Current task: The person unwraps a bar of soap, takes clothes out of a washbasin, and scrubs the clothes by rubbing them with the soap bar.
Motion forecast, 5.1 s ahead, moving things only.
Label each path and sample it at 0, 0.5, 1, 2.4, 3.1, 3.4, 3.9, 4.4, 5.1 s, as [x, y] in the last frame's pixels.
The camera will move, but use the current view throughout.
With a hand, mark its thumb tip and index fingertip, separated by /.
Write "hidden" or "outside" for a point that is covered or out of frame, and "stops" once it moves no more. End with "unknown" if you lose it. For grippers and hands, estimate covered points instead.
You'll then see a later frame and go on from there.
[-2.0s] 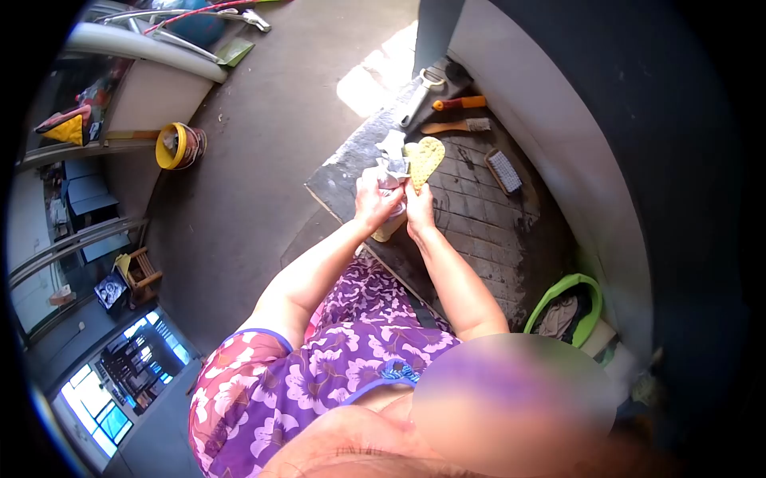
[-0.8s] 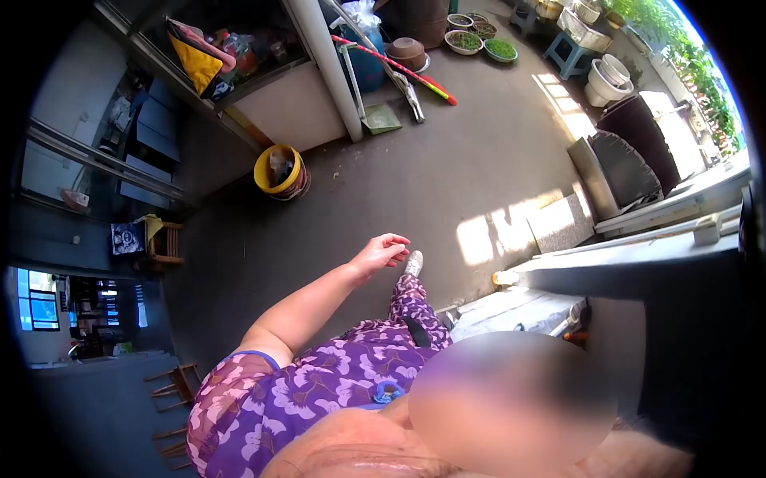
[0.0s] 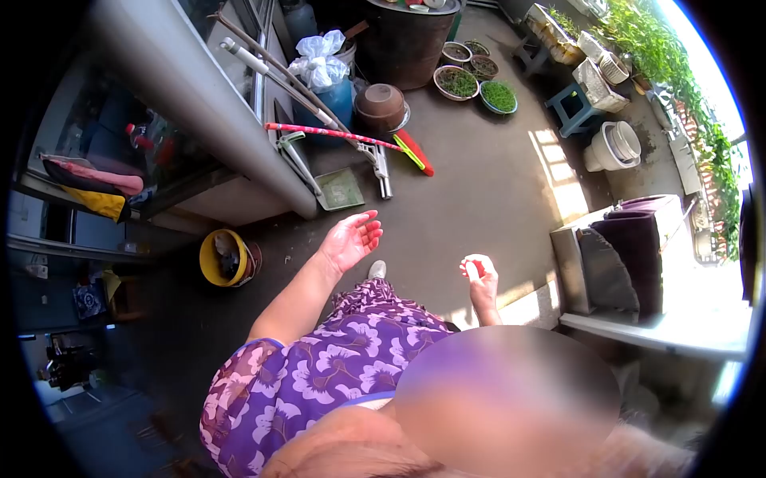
left hand: [365, 216]/[374, 214] [452, 78]/[456, 78] [446, 21]/[449, 23] outside outside outside outside outside outside
right hand: [469, 263]/[468, 260] [516, 116]/[513, 114] [480, 22]/[477, 23] outside outside outside outside outside outside

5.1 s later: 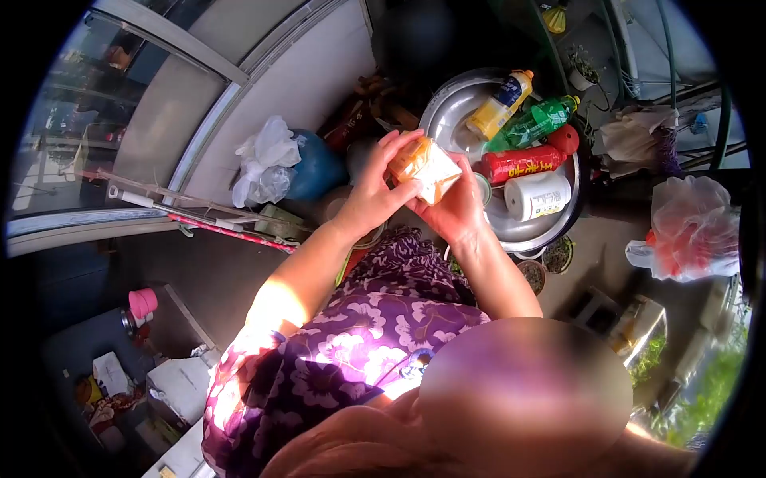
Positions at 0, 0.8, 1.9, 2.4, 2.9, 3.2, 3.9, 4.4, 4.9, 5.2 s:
plastic OMO soap package: [425, 171] [314, 235] [259, 231] [260, 235] [263, 236] [272, 243] [266, 250] [259, 248] [274, 241] [272, 244]
left hand: [418, 183]/[417, 137] [299, 242]/[293, 213] [264, 240]/[247, 242] [265, 236]/[250, 234] [279, 237]/[251, 228] [290, 254]/[264, 225] [280, 248]/[247, 239] [284, 251]/[245, 237] [298, 255]/[261, 230] [293, 256]/[258, 231]
right hand: [448, 151]/[425, 140] [315, 208]/[314, 202] [262, 250]/[264, 216] [268, 239]/[263, 217] [271, 234]/[260, 216] [272, 236]/[261, 223] [279, 252]/[259, 237] [265, 244]/[248, 226] [275, 224]/[260, 218] [274, 227]/[262, 220]

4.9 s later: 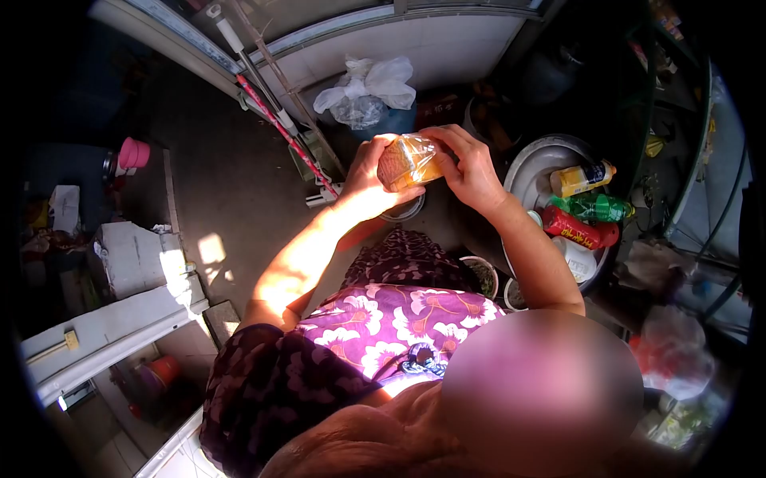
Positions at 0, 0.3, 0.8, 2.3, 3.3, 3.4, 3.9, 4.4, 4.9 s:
plastic OMO soap package: [409, 163] [407, 163] [399, 156] [413, 167] [413, 168] [403, 165] [428, 151] [440, 150] [443, 147]
left hand: [418, 191]/[399, 143] [418, 189]/[400, 142] [407, 166]/[392, 140] [420, 168]/[406, 140] [399, 162]/[398, 159] [391, 156]/[390, 153] [404, 160]/[398, 152] [399, 149]/[407, 139] [410, 143]/[416, 148]
right hand: [438, 149]/[428, 133] [432, 151]/[425, 136] [423, 162]/[415, 136] [435, 152]/[437, 165] [448, 145]/[440, 147] [457, 148]/[448, 145] [456, 132]/[432, 127] [463, 128]/[449, 126] [471, 133]/[462, 126]

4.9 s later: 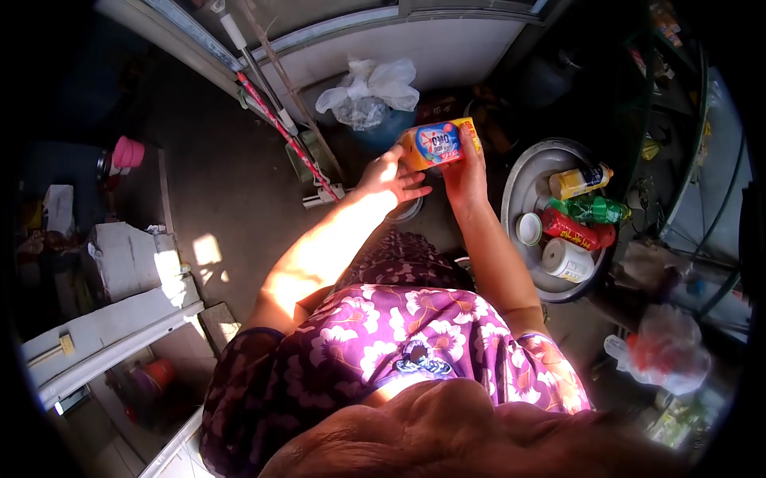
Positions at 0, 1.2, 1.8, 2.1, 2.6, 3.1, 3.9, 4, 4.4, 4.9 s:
yellow soap bar: hidden hidden hidden hidden hidden hidden [436, 165] [443, 172] [448, 183] [441, 184]
plastic OMO soap package: [439, 145] [431, 152] [437, 171] [434, 165] [414, 163] [415, 165] [413, 172] [419, 178] [425, 184] [419, 181]
left hand: [406, 141]/[413, 147] [407, 159]/[412, 163] [416, 153]/[413, 163] [410, 161]/[409, 145] [401, 180]/[407, 154] [408, 201]/[399, 143] [431, 203]/[418, 147] [434, 212]/[425, 151] [433, 214]/[438, 158] [425, 218]/[435, 162]
right hand: [468, 130]/[459, 124] [457, 144]/[425, 142] [432, 186]/[442, 149] [432, 177]/[444, 145] [414, 167]/[427, 145] [451, 165]/[417, 148] [435, 174]/[441, 149] [440, 179]/[448, 154] [447, 202]/[446, 164] [433, 213]/[450, 163]

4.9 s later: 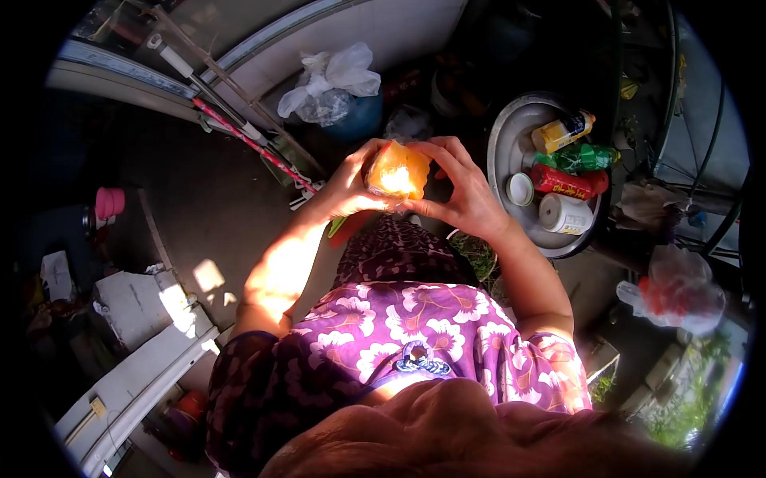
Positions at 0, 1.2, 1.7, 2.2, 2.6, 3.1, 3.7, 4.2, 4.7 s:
yellow soap bar: [413, 171] [432, 197] [502, 124] [424, 153] [453, 71] [523, 15] [496, 1] outside [344, 36]
plastic OMO soap package: [389, 173] [398, 198] [387, 203] [394, 186] [455, 130] [543, 74] [646, 26] hidden hidden
left hand: [404, 209]/[403, 148] [396, 163]/[423, 175] [353, 184]/[396, 181] [363, 155]/[409, 154] [434, 84]/[461, 82] [530, 25]/[520, 10] [501, 3]/outside outside [359, 51]/[337, 33]
right hand: [410, 203]/[417, 149] [430, 208]/[440, 174] [542, 113]/[523, 107] [449, 129]/[434, 122] [450, 128]/[469, 91] [555, 64]/[530, 59] [647, 28]/[646, 28] [625, 8]/[626, 8] [336, 17]/[322, 26]

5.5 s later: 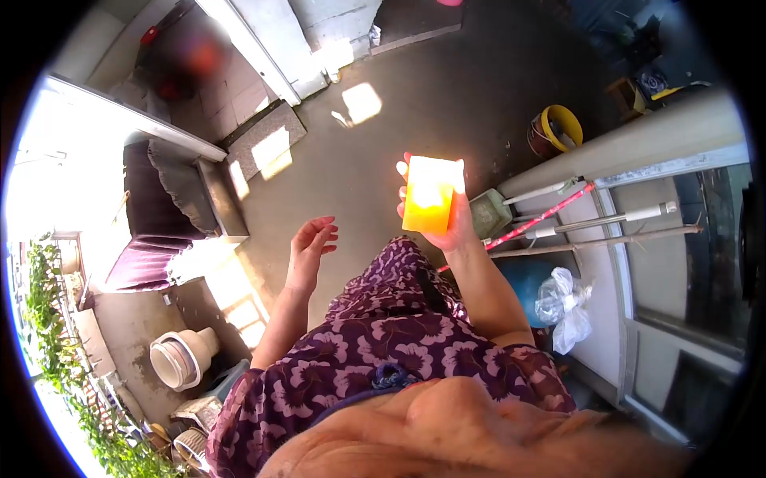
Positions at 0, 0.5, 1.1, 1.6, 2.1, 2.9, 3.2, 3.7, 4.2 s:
yellow soap bar: [430, 195] [405, 33] outside outside outside outside outside outside outside
left hand: [328, 227]/[333, 220] [343, 65]/[348, 65] outside outside outside outside outside outside outside
right hand: [460, 164]/[411, 159] [426, 17]/[395, 17] outside outside outside outside outside outside outside

